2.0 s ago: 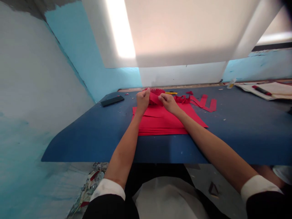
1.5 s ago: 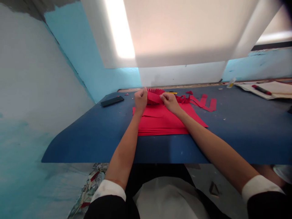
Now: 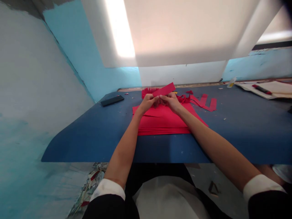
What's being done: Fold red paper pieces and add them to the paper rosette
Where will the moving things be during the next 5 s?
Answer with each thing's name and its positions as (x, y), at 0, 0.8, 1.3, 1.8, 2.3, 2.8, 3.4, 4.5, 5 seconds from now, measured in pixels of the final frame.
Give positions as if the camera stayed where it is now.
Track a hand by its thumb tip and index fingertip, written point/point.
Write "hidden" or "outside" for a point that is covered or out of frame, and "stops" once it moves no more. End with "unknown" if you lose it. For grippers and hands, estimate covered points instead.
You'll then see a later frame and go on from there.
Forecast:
red paper strip: (164, 91) (164, 95) (164, 93) (170, 90) (170, 89) (167, 88) (166, 88) (165, 91) (170, 87)
left hand: (163, 94)/(158, 104) (160, 100)/(151, 106) (160, 92)/(153, 105) (166, 88)/(164, 96) (167, 87)/(164, 96) (164, 88)/(162, 97) (160, 89)/(159, 98) (158, 88)/(156, 100) (166, 88)/(163, 90)
right hand: (157, 95)/(163, 100) (158, 100)/(165, 104) (159, 96)/(166, 101) (163, 87)/(170, 97) (163, 87)/(169, 97) (166, 85)/(172, 95) (173, 84)/(178, 92) (169, 83)/(173, 94) (166, 89)/(172, 91)

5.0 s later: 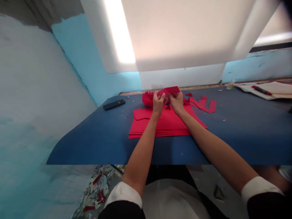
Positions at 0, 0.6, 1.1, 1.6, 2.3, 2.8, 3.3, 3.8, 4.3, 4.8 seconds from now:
red paper strip: (169, 91) (166, 91) (165, 93) (163, 96) (162, 97) (163, 97) (163, 98) (160, 98) (164, 98) (164, 97)
left hand: (166, 91)/(163, 94) (165, 95)/(162, 90) (164, 92)/(168, 92) (162, 91)/(163, 89) (159, 93)/(159, 93) (160, 93)/(161, 92) (161, 94)/(161, 95) (156, 95)/(157, 96) (162, 97)/(163, 96) (160, 96)/(161, 98)
right hand: (166, 92)/(172, 94) (165, 89)/(168, 93) (162, 95)/(166, 101) (163, 94)/(167, 100) (163, 95)/(165, 99) (164, 94)/(166, 98) (163, 93)/(166, 100) (160, 97)/(163, 98) (163, 95)/(168, 93) (163, 95)/(169, 93)

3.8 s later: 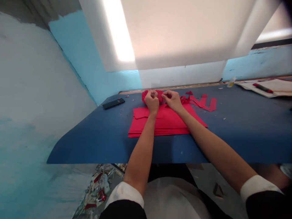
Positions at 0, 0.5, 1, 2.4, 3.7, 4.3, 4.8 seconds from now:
red paper strip: (160, 96) (165, 96) (164, 96) (165, 95) (164, 97) (164, 97) (168, 93)
left hand: (156, 93)/(157, 94) (162, 95)/(163, 95) (160, 94)/(161, 96) (161, 95)/(160, 97) (166, 89)/(160, 99) (163, 88)/(159, 97) (166, 87)/(164, 96)
right hand: (160, 95)/(164, 96) (163, 94)/(168, 91) (163, 93)/(170, 91) (167, 89)/(169, 96) (163, 93)/(165, 97) (163, 92)/(167, 96) (170, 87)/(173, 91)

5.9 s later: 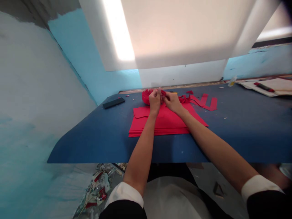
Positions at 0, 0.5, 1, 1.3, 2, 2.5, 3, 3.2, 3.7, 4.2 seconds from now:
left hand: (161, 84)/(160, 96) (158, 87)/(157, 96) (162, 87)/(162, 91) (162, 92)/(160, 90) (160, 93)/(159, 92) (160, 92)/(159, 91) stops
right hand: (163, 97)/(163, 101) (159, 98)/(159, 92) (159, 96)/(161, 90) (160, 96)/(160, 88) (163, 98)/(162, 95) (163, 97)/(162, 95) (163, 92)/(165, 93) (164, 90)/(167, 93) (164, 92)/(167, 93) (164, 93)/(166, 94)

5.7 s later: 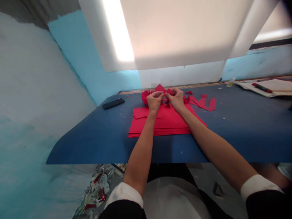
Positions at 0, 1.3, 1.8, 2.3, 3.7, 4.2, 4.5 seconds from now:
red paper strip: (163, 90) (161, 88) (158, 89) (163, 92) (163, 96) stops
left hand: (164, 93)/(163, 93) (164, 88)/(156, 91) (158, 88)/(152, 92) (158, 94)/(161, 93) (162, 91)/(162, 95) (160, 92)/(160, 93) (160, 92)/(159, 92)

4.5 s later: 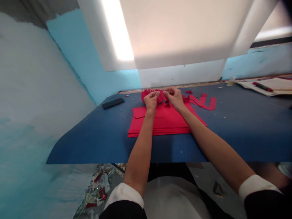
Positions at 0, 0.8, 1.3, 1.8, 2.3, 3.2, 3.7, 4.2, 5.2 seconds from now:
red paper strip: (162, 96) (162, 96) (163, 96) (164, 97) (165, 97) (166, 95) (161, 90) (167, 87) (170, 92)
left hand: (160, 91)/(159, 92) (159, 91)/(159, 91) (161, 91)/(160, 92) (165, 91)/(163, 93) (165, 91)/(163, 94) (163, 88)/(161, 91) (158, 87)/(156, 90) (164, 88)/(163, 89) (170, 92)/(166, 94)
right hand: (162, 91)/(165, 92) (163, 93)/(166, 90) (164, 92)/(163, 92) (162, 90)/(166, 93) (162, 92)/(165, 95) (166, 87)/(169, 93) (163, 89)/(164, 85) (163, 89)/(164, 91) (163, 87)/(170, 93)

